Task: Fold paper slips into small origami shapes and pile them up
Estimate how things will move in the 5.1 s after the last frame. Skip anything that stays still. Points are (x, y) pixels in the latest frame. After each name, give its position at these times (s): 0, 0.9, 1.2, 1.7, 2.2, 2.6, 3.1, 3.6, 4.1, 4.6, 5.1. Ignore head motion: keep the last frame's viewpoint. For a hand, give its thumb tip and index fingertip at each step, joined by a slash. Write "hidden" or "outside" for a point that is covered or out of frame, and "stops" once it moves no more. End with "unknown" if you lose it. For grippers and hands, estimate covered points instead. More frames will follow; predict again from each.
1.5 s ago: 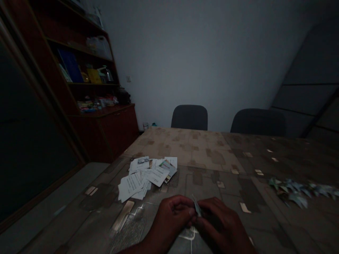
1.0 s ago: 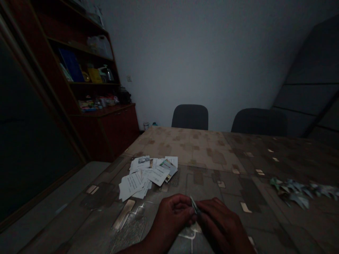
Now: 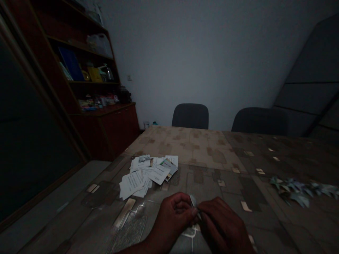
small folded paper slip: (194, 204) (194, 207) (196, 207) (197, 206) (197, 208) (198, 209) (197, 211) (196, 210) (195, 208) (194, 211) (197, 214)
left hand: (199, 211)/(191, 207) (199, 214)/(193, 205) (198, 214)/(193, 212) (194, 210)/(192, 211) (197, 209)/(190, 214) (193, 208)/(185, 207) (195, 209)/(192, 208) (193, 207)/(192, 204) (196, 213)/(195, 202) (200, 216)/(196, 211) (200, 217)/(198, 219)
right hand: (206, 216)/(197, 215) (204, 215)/(199, 216) (203, 213)/(199, 213) (202, 211)/(202, 214) (200, 210)/(201, 215) (200, 211)/(200, 206) (203, 211)/(202, 216) (203, 213)/(201, 213) (204, 213)/(201, 218) stops

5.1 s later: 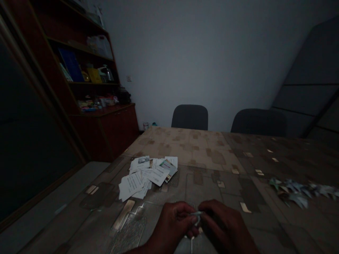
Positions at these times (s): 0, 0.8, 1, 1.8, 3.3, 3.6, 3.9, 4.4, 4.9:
small folded paper slip: (197, 215) (196, 219) (196, 218) (196, 220) (194, 210) (193, 210) (193, 208) (193, 209) (194, 212)
left hand: (199, 218)/(197, 220) (195, 212)/(198, 224) (194, 212)/(196, 223) (195, 212)/(196, 225) (198, 215)/(189, 206) (196, 208)/(188, 209) (194, 207)/(185, 203) (194, 207)/(186, 207) (191, 212)/(182, 207)
right hand: (203, 215)/(199, 218) (202, 214)/(200, 223) (201, 216)/(199, 216) (200, 213)/(204, 224) (199, 214)/(203, 225) (196, 216)/(200, 228) (194, 217)/(202, 233) (195, 216)/(199, 235) (197, 212)/(199, 221)

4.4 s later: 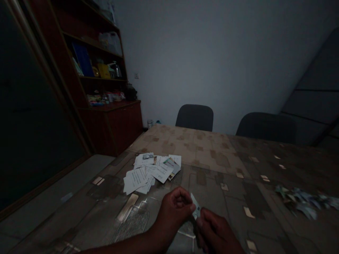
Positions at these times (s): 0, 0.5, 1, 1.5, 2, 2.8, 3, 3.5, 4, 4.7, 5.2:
small folded paper slip: (196, 208) (197, 212) (199, 211) (201, 231) (199, 209) (195, 218) (195, 227) (192, 230) (194, 228) (194, 230) (193, 221)
left hand: (198, 207)/(189, 206) (194, 211)/(185, 206) (201, 216)/(196, 217) (200, 232)/(195, 232) (202, 218)/(197, 213) (193, 206)/(194, 195) (194, 214)/(196, 196) (184, 226)/(190, 227) (191, 221)/(186, 226) (187, 228)/(189, 230) (186, 225)/(189, 228)
right hand: (198, 215)/(201, 235) (201, 212)/(201, 221) (203, 215)/(207, 227) (204, 213)/(206, 226) (205, 213)/(204, 208) (205, 222)/(199, 220) (204, 231)/(194, 226) (197, 235)/(193, 233) (194, 237)/(196, 233) (196, 233)/(195, 233) (196, 226)/(198, 233)

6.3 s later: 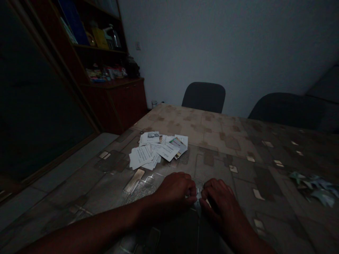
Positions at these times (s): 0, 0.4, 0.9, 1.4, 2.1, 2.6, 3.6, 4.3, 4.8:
small folded paper slip: (198, 200) (198, 199) (198, 207) (197, 202) (198, 201) (203, 192) (209, 192) (206, 192) (205, 190)
left hand: (193, 198)/(192, 199) (193, 200)/(193, 195) (198, 202)/(191, 205) (193, 210)/(196, 208) (196, 200)/(201, 196) (199, 196)/(201, 197) (212, 194)/(202, 193) (205, 193)/(199, 193) (206, 195)/(203, 197)
right hand: (203, 199)/(204, 203) (202, 199)/(205, 197) (202, 198)/(203, 198) (198, 203)/(199, 204) (213, 199)/(204, 202) (205, 200)/(207, 198) (209, 192)/(212, 199) (213, 200)/(207, 200) (209, 195)/(211, 200)

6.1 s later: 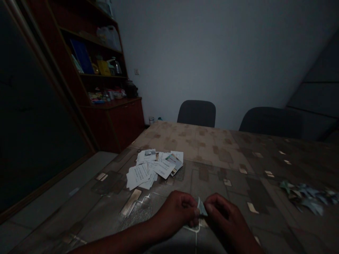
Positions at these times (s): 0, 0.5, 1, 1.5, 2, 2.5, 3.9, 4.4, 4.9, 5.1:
small folded paper slip: (202, 208) (201, 208) (202, 208) (202, 208) (202, 207) (201, 208) (201, 206) (200, 204) (200, 200) (200, 201)
left hand: (202, 213)/(198, 215) (202, 213)/(196, 216) (203, 212)/(198, 217) (203, 212)/(198, 217) (201, 212)/(199, 219) (201, 219)/(199, 221) (198, 211)/(198, 212) (198, 212)/(196, 213) (199, 209)/(197, 204) (200, 207)/(195, 206)
right hand: (206, 206)/(207, 214) (203, 215)/(205, 219) (204, 215)/(204, 211) (205, 215)/(204, 210) (205, 215)/(206, 218) (205, 215)/(209, 222) (202, 209)/(206, 221) (201, 208)/(208, 220) (203, 206)/(209, 216) (204, 206)/(207, 216)

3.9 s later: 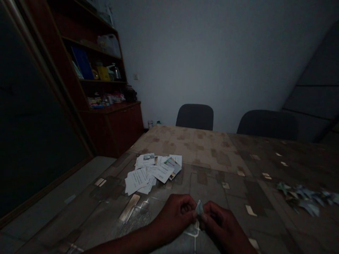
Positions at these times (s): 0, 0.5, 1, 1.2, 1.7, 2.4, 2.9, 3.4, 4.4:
small folded paper slip: (199, 210) (199, 208) (199, 203) (199, 205) (199, 208) (199, 209) (199, 209) (198, 209) (199, 218)
left hand: (196, 215)/(196, 216) (196, 216)/(194, 217) (197, 213)/(196, 208) (198, 211)/(194, 210) (197, 214)/(195, 212) (198, 215)/(200, 213) (197, 216)/(200, 216) (198, 218)/(199, 219) (197, 211)/(202, 213)
right hand: (201, 212)/(205, 225) (200, 212)/(206, 224) (202, 209)/(207, 219) (202, 209)/(206, 220) (203, 213)/(205, 214) (204, 213)/(202, 213) (202, 214)/(203, 218) (203, 212)/(203, 217) (202, 223)/(205, 225)

